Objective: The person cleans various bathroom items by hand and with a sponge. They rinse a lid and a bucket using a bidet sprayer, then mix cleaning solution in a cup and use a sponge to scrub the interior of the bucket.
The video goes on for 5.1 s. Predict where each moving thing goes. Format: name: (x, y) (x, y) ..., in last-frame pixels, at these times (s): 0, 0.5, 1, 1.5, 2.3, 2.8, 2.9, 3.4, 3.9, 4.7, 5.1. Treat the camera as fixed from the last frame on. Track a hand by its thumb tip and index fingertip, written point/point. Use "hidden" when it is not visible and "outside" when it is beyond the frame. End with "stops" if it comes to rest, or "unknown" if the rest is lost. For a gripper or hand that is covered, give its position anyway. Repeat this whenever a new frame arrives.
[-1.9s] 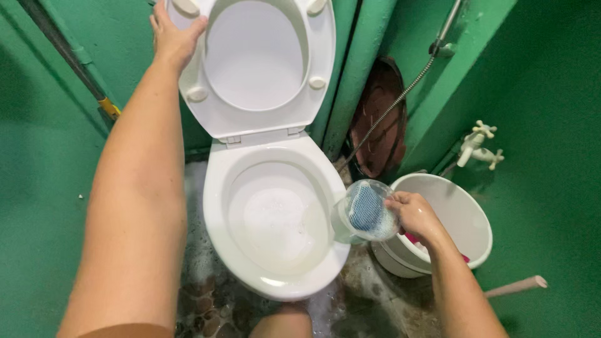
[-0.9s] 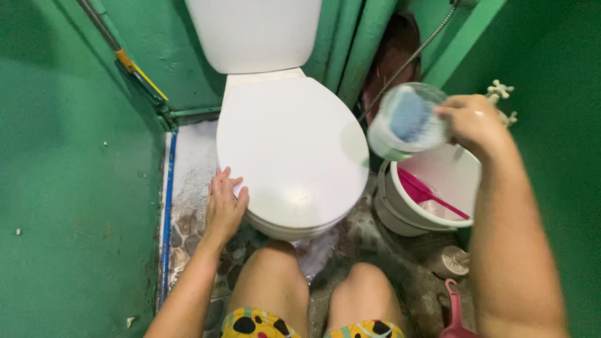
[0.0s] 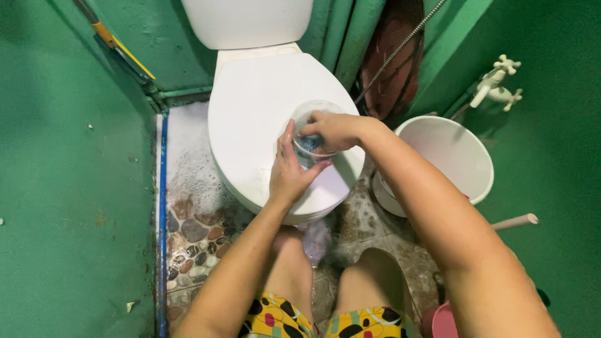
blue mesh sponge: (311, 141) (308, 143) (305, 136) (306, 131) (337, 127) (337, 127) (337, 127) (337, 127) (337, 127) (337, 127) (324, 135)
bright magenta water dipper: (416, 150) (416, 150) (416, 150) (416, 150) (413, 170) (412, 167) (417, 165) (439, 151) (418, 142) (415, 119) (345, 13)
left hand: (330, 165)/(287, 121) (329, 165)/(287, 122) (330, 165)/(288, 121) (330, 163)/(290, 119) (380, 198)/(381, 191) (400, 219)/(398, 210) (402, 220)/(399, 212) (409, 200)/(405, 198) (411, 186)/(412, 190) (417, 166)/(408, 165) (334, 80)/(330, 84)
right hand: (315, 157)/(296, 137) (321, 149)/(303, 139) (315, 147)/(300, 129) (323, 139)/(310, 130) (426, 179)/(437, 172) (424, 189)/(424, 183) (432, 178)/(437, 185) (429, 189)/(426, 196) (393, 214)/(401, 203) (437, 200)/(439, 195) (333, 143)/(332, 128)

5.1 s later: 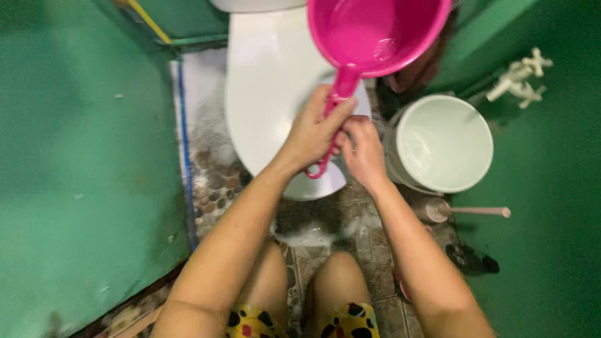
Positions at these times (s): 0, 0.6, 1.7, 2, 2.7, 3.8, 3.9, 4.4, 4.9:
blue mesh sponge: (336, 127) (321, 127) (230, 63) (114, 83) (159, 97) (183, 73) (192, 59) (221, 66) hidden
bright magenta water dipper: (374, 28) (220, 90) (171, 63) (151, 28) outside outside outside outside outside
left hand: (352, 103)/(348, 98) (221, 157)/(223, 159) (161, 208)/(145, 185) (163, 208)/(141, 189) (166, 184)/(148, 163) (184, 145)/(156, 123) (195, 146)/(163, 132) (208, 158)/(175, 141) (212, 164)/(180, 144)
right hand: (343, 139)/(344, 125) (316, 138)/(326, 122) (205, 98)/(213, 88) (115, 102)/(131, 74) (176, 134)/(163, 79) (186, 97)/(191, 76) (188, 72)/(199, 57) (224, 76)/(237, 67) (249, 54)/(256, 29)

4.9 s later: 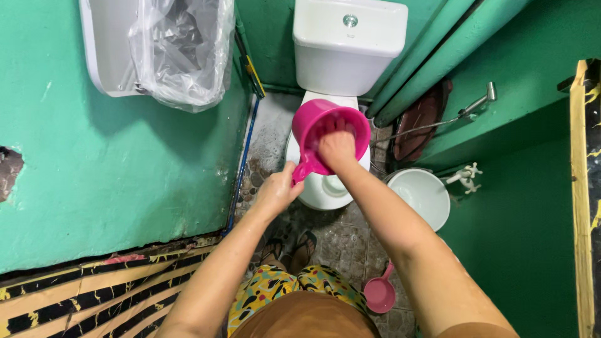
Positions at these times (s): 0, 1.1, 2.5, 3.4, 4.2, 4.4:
blue mesh sponge: hidden (316, 113) (283, 135) (327, 124) (299, 143) (292, 143)
bright magenta water dipper: (330, 136) (340, 126) (309, 128) (301, 122) (306, 136) (304, 132)
left hand: (303, 182)/(293, 172) (320, 178)/(314, 173) (300, 179)/(291, 179) (290, 173)/(278, 166) (290, 185)/(279, 177) (290, 180)/(278, 172)
right hand: (321, 139)/(326, 129) (333, 105)/(338, 105) (282, 133)/(289, 129) (311, 137)/(313, 124) (294, 146)/(297, 138) (288, 140)/(295, 138)

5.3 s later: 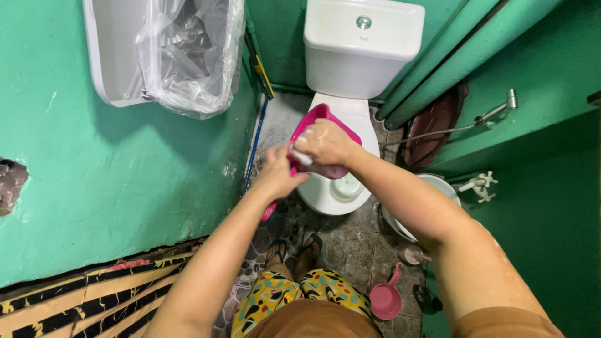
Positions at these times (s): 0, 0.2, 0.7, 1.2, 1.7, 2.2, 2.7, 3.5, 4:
blue mesh sponge: (300, 153) (302, 132) (345, 178) (320, 152) (324, 112) (340, 80) (324, 85) (354, 77) (360, 76)
bright magenta water dipper: (324, 143) (313, 141) (310, 153) (320, 153) (320, 134) (338, 126) (337, 130) (343, 126) (342, 126)
left hand: (303, 175)/(285, 141) (304, 160)/(305, 151) (300, 157)/(298, 156) (311, 160)/(309, 149) (319, 140)/(315, 124) (324, 134)/(324, 121) (325, 121)/(322, 118) (323, 93)/(311, 107) (331, 97)/(315, 107)
right hand: (304, 155)/(301, 150) (304, 144)/(308, 132) (343, 182)/(348, 174) (320, 158)/(320, 146) (324, 116)/(325, 100) (333, 79)/(334, 76) (316, 89)/(331, 93) (354, 58)/(347, 74) (366, 67)/(357, 81)

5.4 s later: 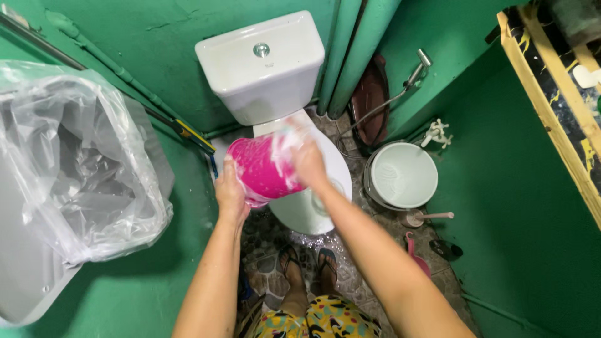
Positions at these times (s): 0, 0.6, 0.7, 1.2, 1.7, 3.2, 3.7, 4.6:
blue mesh sponge: (291, 139) (303, 121) (307, 137) (297, 135) (286, 142) (341, 183) (329, 147) (286, 103)
bright magenta water dipper: (266, 167) (260, 154) (256, 151) (286, 182) (289, 195) (296, 199) (293, 199) (289, 196)
left hand: (227, 158)/(243, 155) (211, 155)/(229, 146) (205, 150)/(221, 140) (250, 157)/(256, 173) (270, 165)/(273, 169) (285, 165)/(281, 161) (290, 164)/(280, 154) (286, 145)/(270, 130)
right hand: (289, 145)/(297, 139) (306, 131)/(302, 122) (302, 145)/(306, 126) (286, 138)/(282, 127) (275, 128)/(277, 143) (337, 190)/(337, 183) (325, 156)/(329, 142) (276, 120)/(277, 111)

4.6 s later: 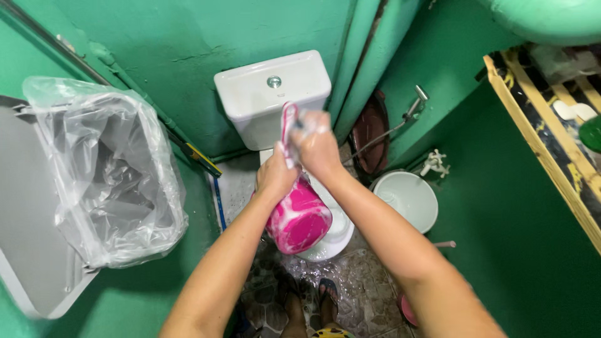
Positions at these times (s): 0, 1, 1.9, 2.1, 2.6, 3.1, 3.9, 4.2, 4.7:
blue mesh sponge: (302, 126) (305, 136) (313, 163) (314, 171) (316, 177) (333, 173) (340, 174) (330, 188) (341, 195)
bright magenta water dipper: (298, 216) (271, 221) (302, 214) (308, 214) (307, 216) (313, 208) (298, 188) (298, 189) (307, 184)
left hand: (298, 166)/(284, 150) (287, 178)/(283, 160) (307, 177)/(287, 156) (308, 176)/(294, 161) (310, 167)/(296, 163) (293, 171)/(288, 179) (273, 169)/(273, 172) (270, 170)/(271, 170) (279, 162)/(278, 165)
right hand: (292, 141)/(293, 133) (285, 145)/(297, 147) (315, 145)/(305, 143) (312, 152)/(304, 156) (315, 173)/(309, 165) (344, 166)/(330, 175) (336, 169)/(339, 159) (326, 190)/(326, 182) (343, 186)/(336, 192)

